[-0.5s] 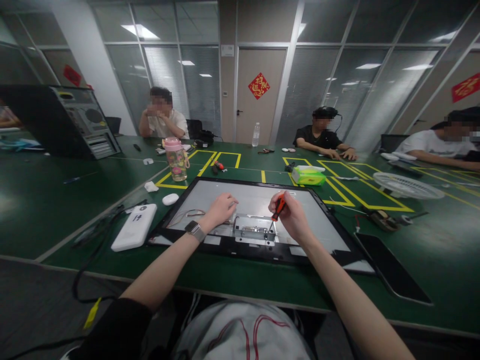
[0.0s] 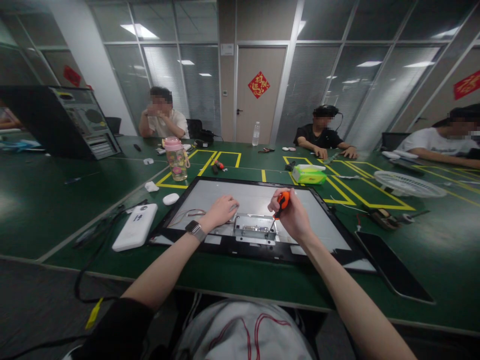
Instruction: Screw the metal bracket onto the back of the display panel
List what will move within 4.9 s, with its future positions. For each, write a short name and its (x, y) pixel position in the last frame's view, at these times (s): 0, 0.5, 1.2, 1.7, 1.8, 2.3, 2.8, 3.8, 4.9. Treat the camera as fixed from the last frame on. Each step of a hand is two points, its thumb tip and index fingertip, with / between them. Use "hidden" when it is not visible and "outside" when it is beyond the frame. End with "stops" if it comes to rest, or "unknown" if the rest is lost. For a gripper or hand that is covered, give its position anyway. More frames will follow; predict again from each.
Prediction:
orange and black screwdriver: (281, 208) (279, 208) (277, 205) (273, 208) (267, 210) (265, 210) (263, 210) (260, 210) (263, 211)
right hand: (289, 188)/(277, 196) (291, 188)/(274, 202) (268, 203)/(271, 194) (275, 197)/(276, 193) (269, 199)/(271, 196) (264, 203)/(267, 199) (260, 208)/(264, 200) (268, 203)/(263, 196) (275, 199)/(269, 198)

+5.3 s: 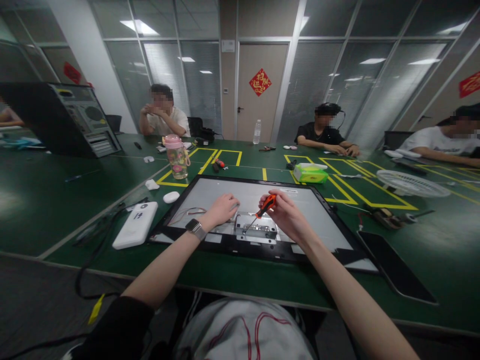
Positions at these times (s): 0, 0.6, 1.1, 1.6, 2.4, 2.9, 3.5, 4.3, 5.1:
right hand: (276, 196)/(267, 193) (277, 195)/(270, 196) (270, 202)/(263, 190) (274, 198)/(268, 191) (275, 196)/(269, 193) (277, 194)/(270, 188) (278, 193)/(269, 190) (279, 191)/(266, 194) (278, 191)/(266, 203)

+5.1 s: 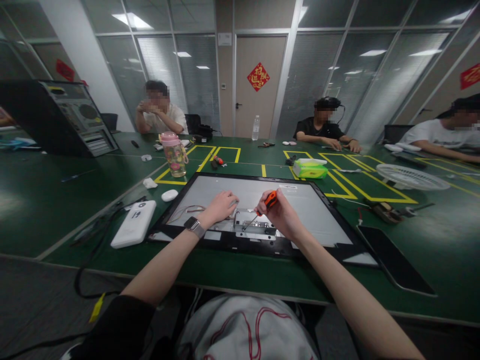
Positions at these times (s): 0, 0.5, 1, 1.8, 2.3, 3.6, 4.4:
right hand: (277, 187)/(265, 200) (276, 189)/(265, 201) (275, 190)/(264, 202) (264, 201)/(258, 192) (264, 202)/(261, 191) (263, 205)/(258, 189) (262, 203)/(262, 191)

